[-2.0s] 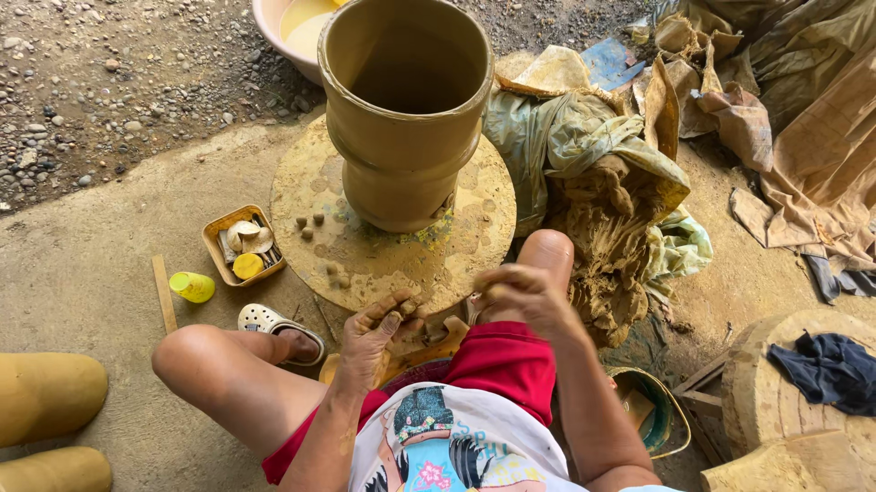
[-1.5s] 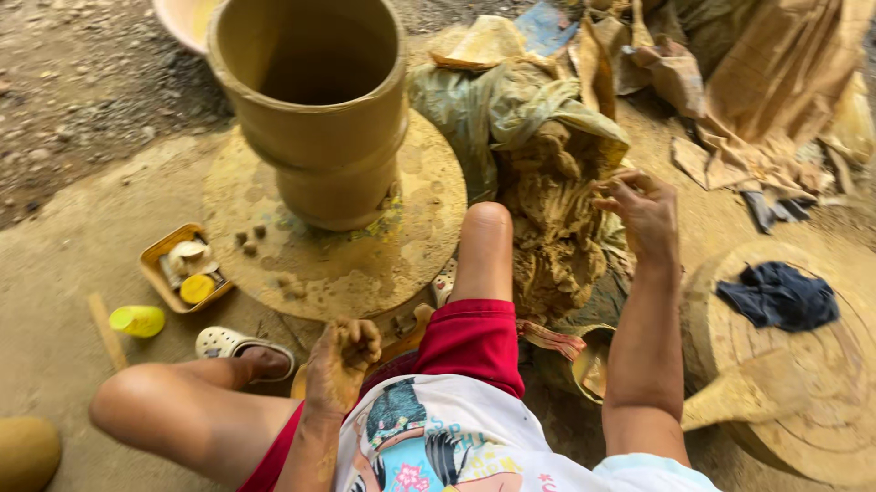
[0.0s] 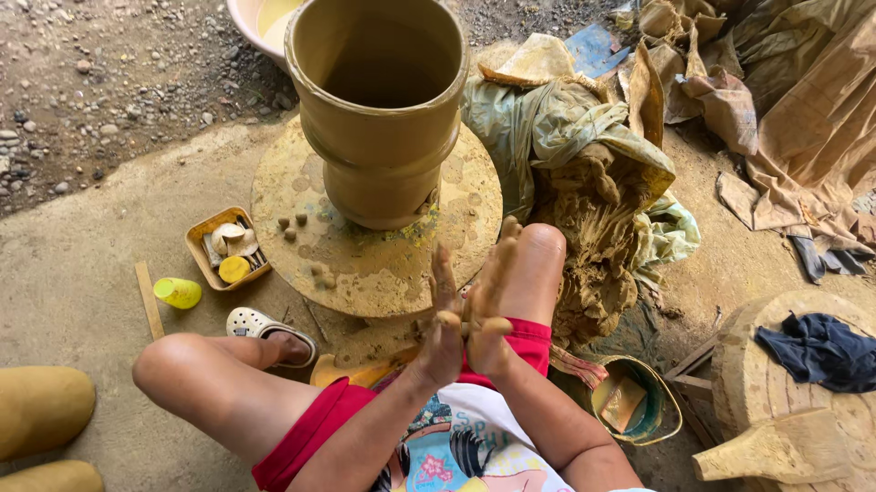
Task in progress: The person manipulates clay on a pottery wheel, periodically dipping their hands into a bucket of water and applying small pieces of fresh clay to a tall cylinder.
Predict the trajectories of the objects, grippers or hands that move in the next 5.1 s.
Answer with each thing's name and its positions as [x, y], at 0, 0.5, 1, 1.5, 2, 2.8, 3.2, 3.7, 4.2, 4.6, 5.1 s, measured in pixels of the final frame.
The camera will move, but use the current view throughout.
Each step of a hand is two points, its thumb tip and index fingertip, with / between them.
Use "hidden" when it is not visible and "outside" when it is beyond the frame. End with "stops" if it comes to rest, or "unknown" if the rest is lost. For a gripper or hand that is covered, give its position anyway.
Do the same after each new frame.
small piece of clay: [464, 328] [454, 325] [427, 315] [431, 314] [463, 279] [477, 263] [468, 269] [434, 306] [428, 307] [430, 313] [423, 314]
left hand: [436, 313]/[435, 241] [416, 296]/[433, 235] [466, 300]/[470, 255] [374, 298]/[382, 312] [373, 301]/[370, 304] [332, 287]/[349, 277] [391, 323]/[375, 315] [443, 320]/[435, 290] [422, 318]/[421, 293] [429, 319]/[426, 295] [426, 329]/[407, 280]
right hand: [500, 344]/[496, 261] [483, 353]/[482, 277] [432, 317]/[425, 277] [429, 320]/[427, 310] [463, 287]/[463, 266] [482, 275]/[486, 252] [473, 276]/[474, 261] [446, 307]/[444, 295] [436, 323]/[438, 300] [439, 323]/[440, 299] [436, 325]/[434, 306]

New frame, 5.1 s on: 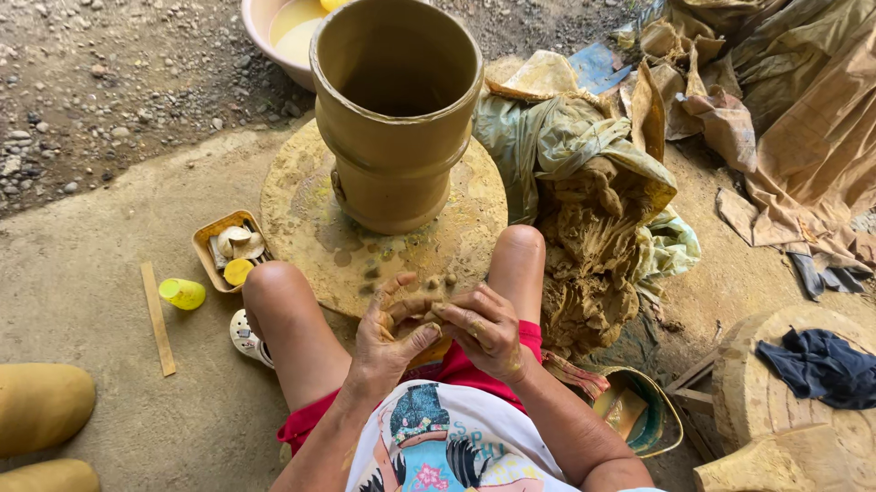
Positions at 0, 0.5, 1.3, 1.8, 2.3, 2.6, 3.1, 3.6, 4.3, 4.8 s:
small piece of clay: [430, 316] [430, 310] [433, 310] [434, 319] [442, 320] [449, 329] [441, 318] [423, 331] [383, 194] [321, 157]
left hand: [432, 330]/[414, 283] [435, 320]/[416, 284] [446, 325]/[419, 271] [441, 325]/[416, 271] [429, 322]/[396, 263] [442, 351]/[395, 282] [429, 323]/[411, 272] [416, 342]/[408, 322] [383, 195]/[373, 189] [321, 158]/[304, 159]
right hand: [442, 326]/[441, 307] [442, 326]/[440, 306] [450, 331]/[448, 309] [450, 331]/[451, 312] [452, 331]/[457, 312] [454, 335]/[456, 314] [451, 326]/[458, 310] [434, 345]/[435, 324] [514, 284]/[531, 260] [553, 277]/[567, 260]

